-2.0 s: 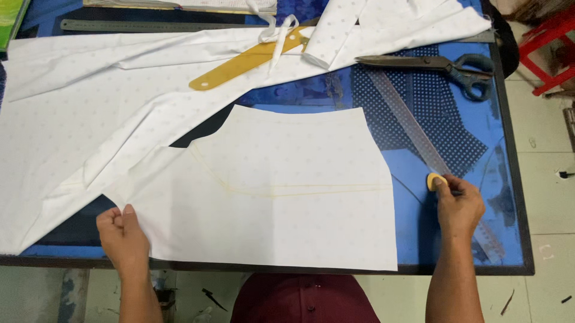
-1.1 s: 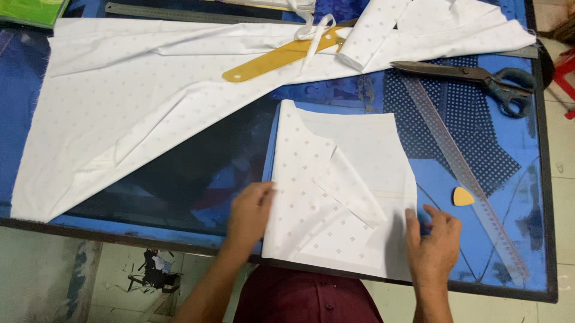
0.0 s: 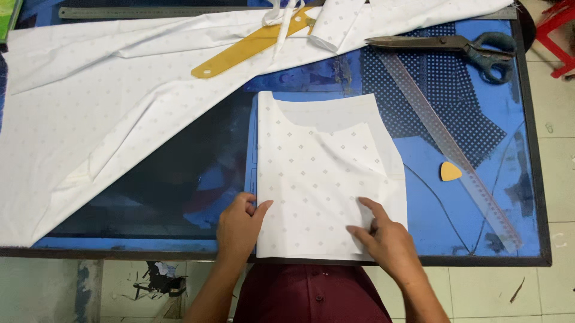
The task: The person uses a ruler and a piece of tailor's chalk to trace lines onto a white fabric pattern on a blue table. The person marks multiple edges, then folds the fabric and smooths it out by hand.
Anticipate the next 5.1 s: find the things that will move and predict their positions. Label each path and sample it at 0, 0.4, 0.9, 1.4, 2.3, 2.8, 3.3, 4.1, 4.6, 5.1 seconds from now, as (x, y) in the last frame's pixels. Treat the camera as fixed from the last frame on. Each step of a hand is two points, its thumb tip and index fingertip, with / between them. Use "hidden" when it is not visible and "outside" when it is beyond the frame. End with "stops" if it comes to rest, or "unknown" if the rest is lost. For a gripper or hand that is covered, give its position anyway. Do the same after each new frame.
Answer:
white cut fabric panel with chalk lines: (323, 179) (326, 181) (324, 180) (330, 181) (309, 180) (294, 180) (288, 146) outside outside outside
long yellow curved ruler: (250, 47) (250, 47) (250, 47) (250, 47) (250, 47) (250, 47) (250, 47) (242, 40) (251, 45) (249, 19)
left hand: (269, 202)/(255, 204) (268, 203)/(255, 204) (271, 168)/(258, 171) (275, 195)/(265, 195) (272, 207)/(264, 202) (271, 199)/(264, 197) (295, 224)/(286, 186) (211, 64)/(209, 56) (224, 74)/(215, 44) (220, 37)/(216, 17)
right hand: (348, 230)/(357, 199) (363, 235)/(371, 218) (382, 169)/(390, 169) (386, 188)/(404, 186) (336, 186)/(350, 178) (314, 175)/(320, 171) (265, 165)/(270, 169) outside (294, 34)/(299, 43) (319, 28)/(346, 21)

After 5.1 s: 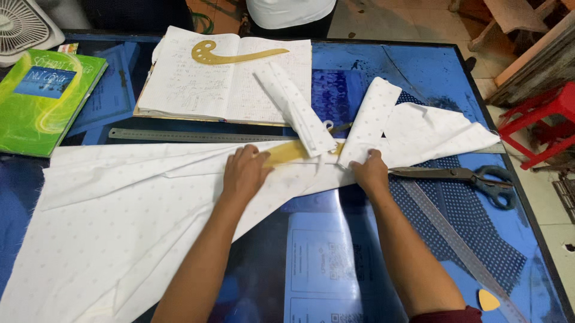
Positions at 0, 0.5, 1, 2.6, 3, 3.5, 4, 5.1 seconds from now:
large white dotted fabric: (180, 202) (195, 198) (182, 205) (182, 205) (182, 205) (182, 205) (199, 197) (194, 249)
yellow tailor's chalk: (488, 300) (488, 300) (483, 298) hidden (346, 123) (302, 110) (301, 120) (301, 120)
clear plastic ruler: (458, 247) (458, 247) (465, 261) (352, 234) (272, 131) (253, 115) (246, 117) (246, 117)
large tailor's scissors: (458, 176) (458, 176) (458, 176) (458, 176) (458, 176) (458, 176) (464, 176) (246, 152)
long yellow curved ruler: (292, 152) (278, 134) (271, 132) stops
left hand: (270, 170)/(267, 155) (279, 154)/(278, 139) outside (289, 285)/(289, 277) (285, 215)/(283, 199) (283, 200)/(284, 195) (285, 206)/(291, 195) (289, 301)/(296, 295)
right hand: (351, 160)/(373, 154) (342, 168)/(345, 147) (483, 300)/(494, 286) (451, 301)/(449, 304) (348, 118)/(352, 124) (299, 109)/(301, 113) (409, 176)/(409, 159) (256, 159)/(245, 142)

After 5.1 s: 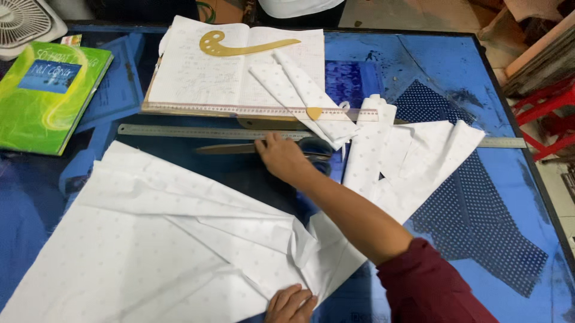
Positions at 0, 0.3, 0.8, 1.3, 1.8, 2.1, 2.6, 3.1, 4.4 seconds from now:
large white dotted fabric: (207, 247) (205, 244) (215, 241) (204, 246) (207, 247) (216, 254) (226, 246) (228, 264) (419, 251)
folded white dotted fabric piece: (368, 148) (368, 148) (365, 155) (377, 165) (309, 136) stops
large tailor's scissors: (268, 149) (261, 145) (244, 165) stops
left hand: (310, 302)/(317, 296) (306, 293)/(318, 290) (350, 286)/(347, 252) (342, 317)/(344, 286) (296, 322)/(308, 308) outside/(304, 320) outside outside outside
right hand: (270, 154)/(259, 137) (257, 147)/(254, 139) (361, 161)/(386, 165) (384, 136)/(390, 136) (365, 190)/(380, 167) (432, 267)/(465, 252) (325, 270)/(329, 247) (256, 286)/(261, 280) (538, 295)/(539, 273)

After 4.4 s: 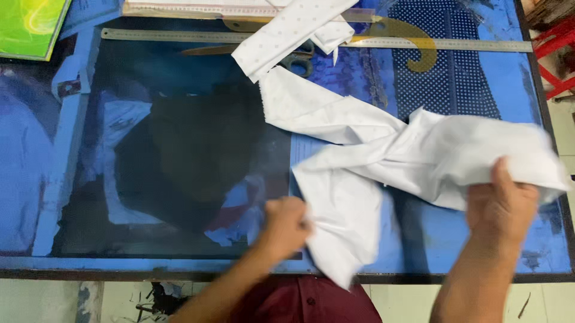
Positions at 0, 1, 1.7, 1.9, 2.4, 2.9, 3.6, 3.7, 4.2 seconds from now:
large white dotted fabric: (404, 157) (345, 164) (330, 146) (333, 146) (326, 140) (319, 142) (312, 154) (287, 174) (299, 171)
left hand: (308, 224)/(301, 221) (205, 174)/(212, 162) (303, 197)/(300, 179) (302, 209)/(295, 173) (132, 148)/(131, 138) (201, 164)/(202, 157) (131, 196)/(132, 174) (62, 206)/(57, 194) (114, 191)/(107, 182)
right hand: (502, 160)/(509, 145) (390, 229)/(386, 214) (482, 200)/(475, 166) (518, 201)/(492, 158) (524, 169)/(512, 147) (432, 182)/(425, 188) (419, 195)/(409, 188) (416, 205)/(408, 196) (388, 188)/(386, 175)

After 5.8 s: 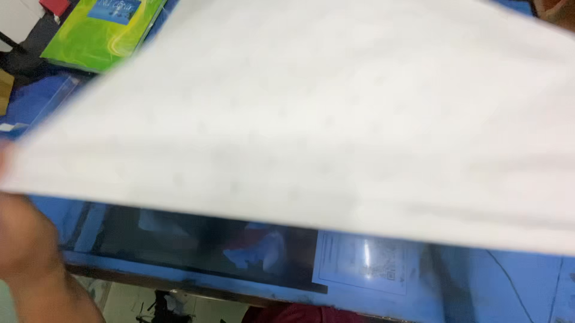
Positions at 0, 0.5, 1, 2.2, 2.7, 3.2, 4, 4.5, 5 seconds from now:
large white dotted fabric: (314, 126) (335, 175) (315, 193) (300, 198) (320, 199) (336, 201) (321, 202) (333, 214) (328, 216)
left hand: (42, 178)/(56, 170) (141, 242)/(151, 235) (122, 265)/(130, 260) (175, 206)/(153, 191) (452, 321)/(449, 282) (396, 221)/(393, 200) (388, 205)/(366, 197) (334, 186)/(323, 170) (325, 181)/(314, 163)

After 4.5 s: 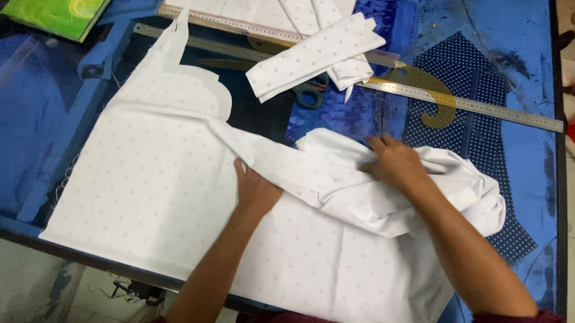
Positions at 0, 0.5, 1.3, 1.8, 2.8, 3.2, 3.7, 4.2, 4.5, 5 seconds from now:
large white dotted fabric: (283, 206) (283, 207) (290, 211) (290, 200) (288, 187) (289, 198) (293, 207) (275, 182) (279, 181) (254, 179)
left hand: (283, 178)/(276, 160) (280, 171)/(271, 151) (323, 173)/(317, 151) (309, 142)/(298, 120) (365, 210)/(365, 175) (238, 203)/(222, 170) (196, 210)/(169, 182) (185, 98)/(185, 75) (177, 82)/(171, 84) (173, 66)/(168, 60)
right hand: (364, 171)/(366, 135) (550, 109)/(539, 89) (423, 139)/(422, 137) (366, 142)/(363, 136) (403, 90)/(400, 87) (360, 250)/(380, 216) (365, 260)/(400, 231) (209, 211)/(226, 174) (204, 199)/(223, 164) (224, 188)/(247, 161)

